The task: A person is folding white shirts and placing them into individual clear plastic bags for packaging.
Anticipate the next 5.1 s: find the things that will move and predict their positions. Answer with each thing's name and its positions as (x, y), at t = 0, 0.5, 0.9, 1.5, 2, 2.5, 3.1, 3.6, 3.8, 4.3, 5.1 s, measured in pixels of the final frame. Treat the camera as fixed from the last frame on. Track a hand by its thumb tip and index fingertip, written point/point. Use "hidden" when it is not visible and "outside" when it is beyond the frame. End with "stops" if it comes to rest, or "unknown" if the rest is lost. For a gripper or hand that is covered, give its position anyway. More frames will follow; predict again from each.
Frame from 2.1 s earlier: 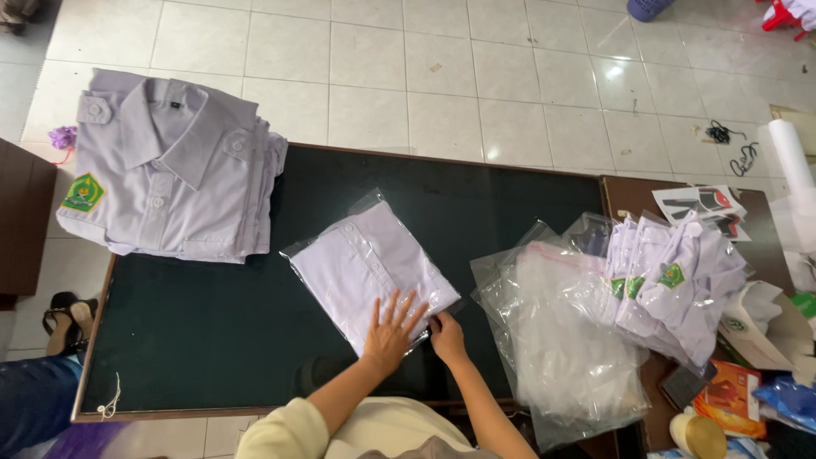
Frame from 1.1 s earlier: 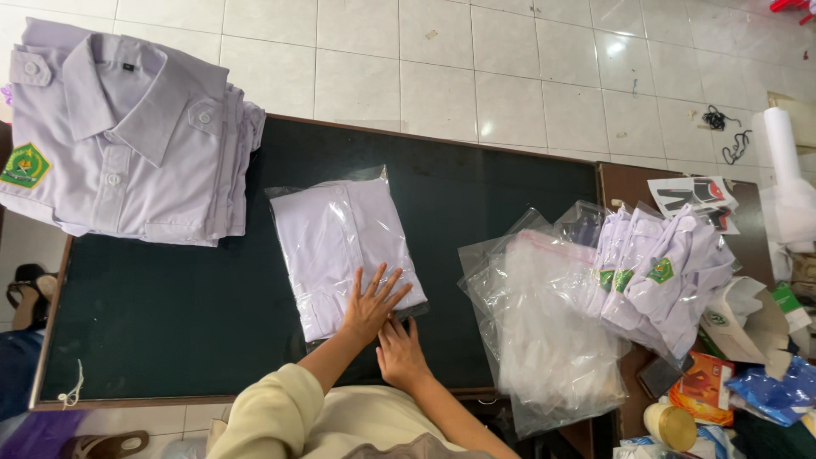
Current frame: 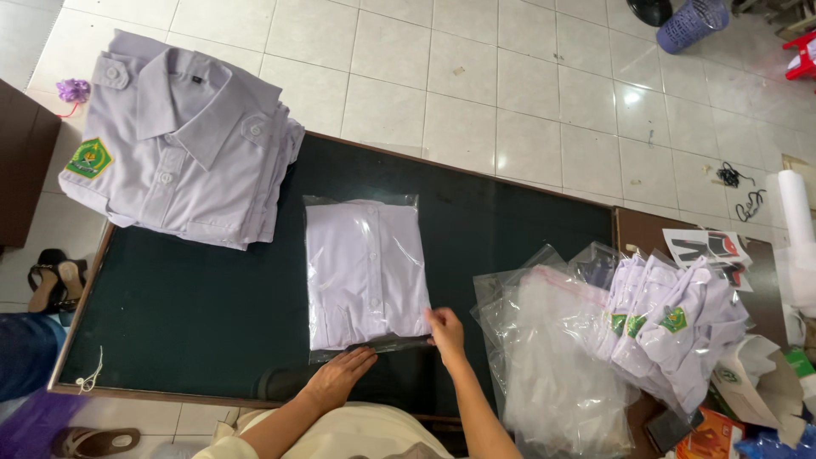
left hand: (356, 386)/(379, 364) (371, 392)/(390, 357) (372, 394)/(391, 358) (374, 392)/(394, 356) (369, 399)/(390, 364) (370, 399)/(391, 361) (367, 400)/(392, 361) (362, 395)/(385, 364) (328, 369)/(347, 359) (303, 371)/(304, 355) (307, 329)/(310, 327)
right hand: (428, 317)/(434, 321) (402, 357)/(399, 350) (413, 338)/(407, 332) (415, 318)/(407, 314) (363, 308)/(374, 273) (360, 251)/(384, 224) (359, 267)/(387, 231) (342, 333)/(356, 287) (400, 351)/(403, 316) (397, 360)/(400, 351) (424, 330)/(428, 337)

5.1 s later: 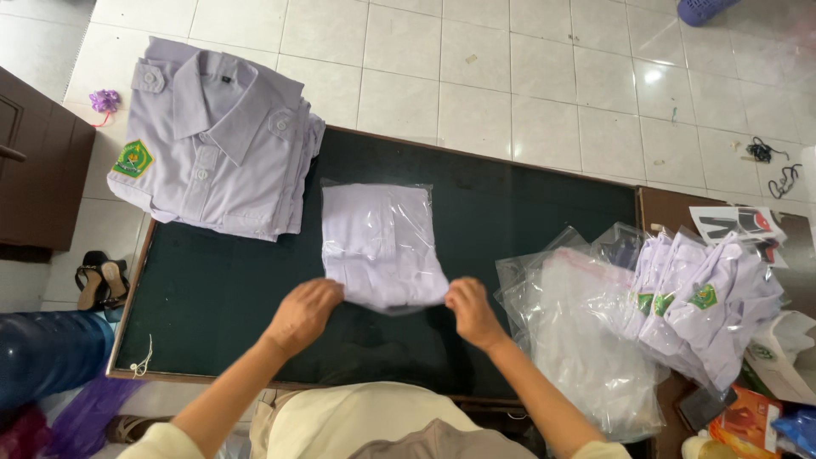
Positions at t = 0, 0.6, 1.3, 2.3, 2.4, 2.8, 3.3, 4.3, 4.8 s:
folded white shirt in clear bag: (381, 246) (422, 252) (395, 263) (391, 264) (391, 264) (394, 263) (396, 255) stops
left hand: (339, 301)/(342, 300) (352, 190)/(354, 190) (347, 361)/(354, 348) (348, 349)/(348, 344) (348, 345)/(346, 346) (383, 344)/(391, 320) (415, 309)/(424, 304) (370, 331)/(369, 325) (363, 327)/(355, 320)
right hand: (450, 301)/(454, 308) (530, 189)/(525, 204) (438, 365)/(441, 355) (431, 344)/(434, 343) (430, 342)/(433, 343) (429, 345)/(435, 345) (432, 336)/(435, 336) (434, 313)/(437, 316) (436, 313)/(450, 299)

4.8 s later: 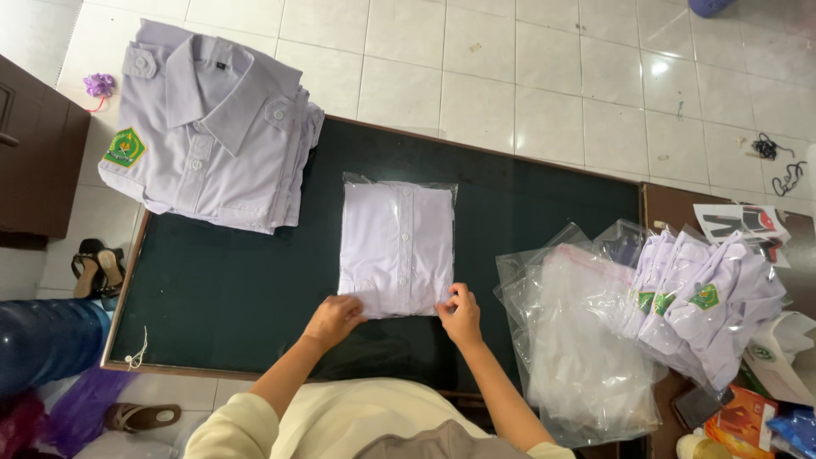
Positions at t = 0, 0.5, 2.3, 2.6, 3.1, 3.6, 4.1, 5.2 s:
folded white shirt in clear bag: (398, 249) (399, 245) (747, 290) (753, 296) (739, 286) stops
clear plastic bag: hidden hidden hidden hidden (598, 336) (594, 338) (598, 339) (403, 339)
left hand: (365, 327)/(356, 320) (356, 315)/(335, 299) unknown
right hand: (438, 314)/(453, 301) (439, 309)/(452, 308) (746, 326)/(739, 322) (762, 339)/(758, 364) (545, 327)/(560, 330) (544, 331)/(552, 336) (623, 325)/(618, 320) (418, 317)/(425, 319)

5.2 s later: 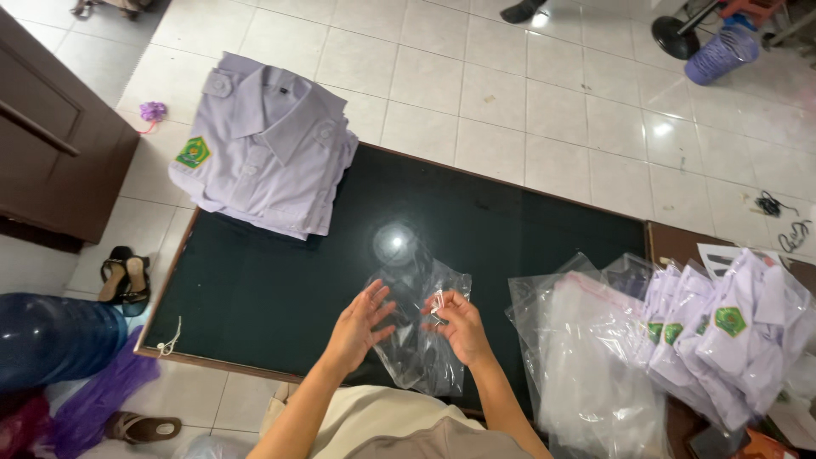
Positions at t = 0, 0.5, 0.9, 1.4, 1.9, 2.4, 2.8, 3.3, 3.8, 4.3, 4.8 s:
clear plastic bag: (423, 325) (283, 284) (315, 308) (281, 309) (273, 308) (272, 306) (264, 295) stops
folded white shirt with green badge: (259, 147) (259, 147) (259, 147) (259, 147) (267, 151) (267, 151) (297, 170) (444, 303) (440, 324) stops
left hand: (368, 300)/(380, 289) (303, 330)/(323, 289) (374, 370)/(381, 353) (355, 361)/(334, 327) (334, 347)/(319, 331) (331, 341)/(322, 323) (261, 277)/(306, 265) (405, 338)/(397, 329) (399, 302)/(386, 289) (411, 298)/(396, 308) (402, 291)/(396, 294)
right hand: (435, 316)/(441, 318) (429, 306)/(402, 282) (404, 301)/(389, 304) (412, 301)/(410, 301) (307, 215)/(313, 224) (295, 200)/(306, 213) (348, 207)/(351, 203) (485, 341)/(485, 333) (477, 302)/(489, 302) (485, 306)/(499, 311) (494, 305)/(495, 303)

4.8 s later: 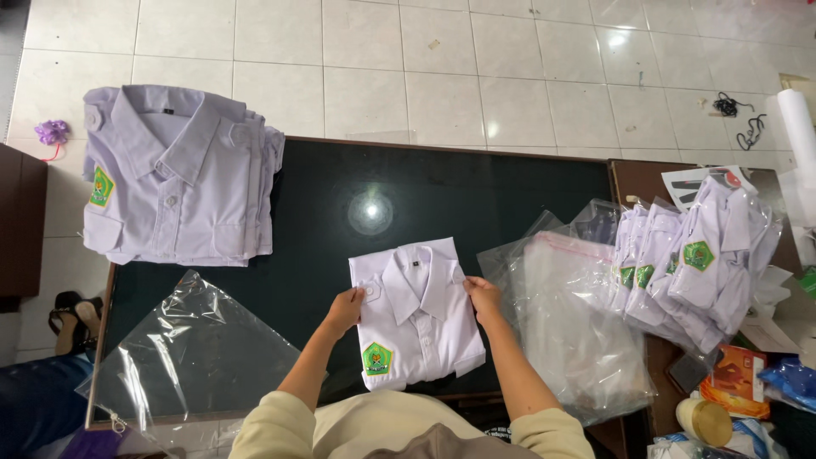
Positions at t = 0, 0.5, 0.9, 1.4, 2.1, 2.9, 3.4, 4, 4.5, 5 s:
clear plastic bag: (191, 363) (191, 363) (191, 363) (191, 363) (210, 366) (262, 368) (346, 314) (334, 306) (366, 310) (433, 292)
folded white shirt with green badge: (416, 314) (411, 316) (412, 319) (407, 322) (442, 344) (444, 396) (509, 392) (444, 359) (455, 354) (440, 327)
left hand: (364, 295)/(360, 297) (398, 309)/(368, 308) (402, 320)/(384, 313) (406, 339)/(395, 325) (288, 414)/(302, 372) (371, 408)/(344, 352) (395, 359)/(397, 337) (379, 315)/(382, 308) (419, 334)/(419, 311) (446, 345)/(464, 310)
right hand: (463, 285)/(464, 282) (427, 300)/(461, 302) (420, 319)/(440, 295) (390, 336)/(419, 301) (440, 339)/(437, 337) (445, 411)/(442, 391) (508, 379)/(499, 375) (434, 359)/(431, 333) (427, 355)/(439, 339) (435, 336)/(443, 323)

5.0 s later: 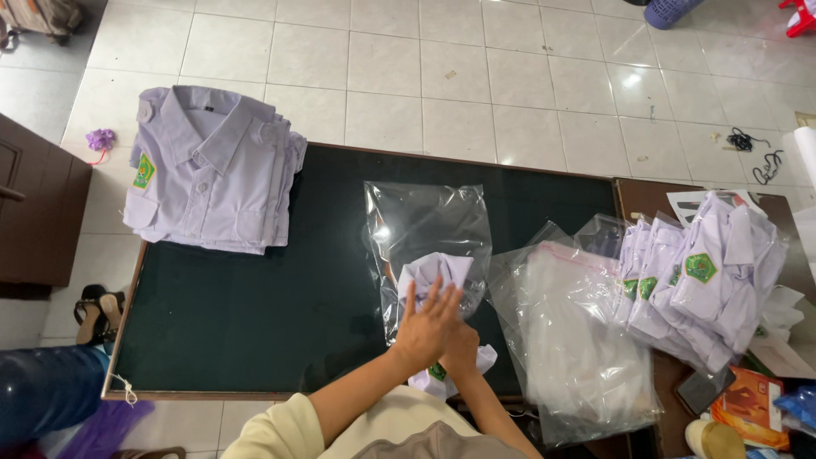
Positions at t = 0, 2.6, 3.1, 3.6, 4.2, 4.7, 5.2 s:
clear plastic bag: (427, 255) (541, 276) (546, 289) (448, 290) (450, 296) (442, 296) (438, 298)
folded white shirt with green badge: (440, 319) (506, 282) (523, 294) (447, 289) (444, 295) (439, 294) (436, 296)
left hand: (444, 332)/(463, 298) (521, 403)/(545, 401) (481, 351)/(477, 304) (396, 315)/(404, 327) (418, 343)/(418, 347) (399, 329)/(409, 338) (392, 324)/(391, 337)
right hand: (437, 332)/(444, 320) (529, 308)/(508, 298) (514, 326)/(537, 302) (431, 282)/(472, 288) (467, 306)/(474, 275) (395, 308)/(395, 281) (399, 319)/(392, 295)

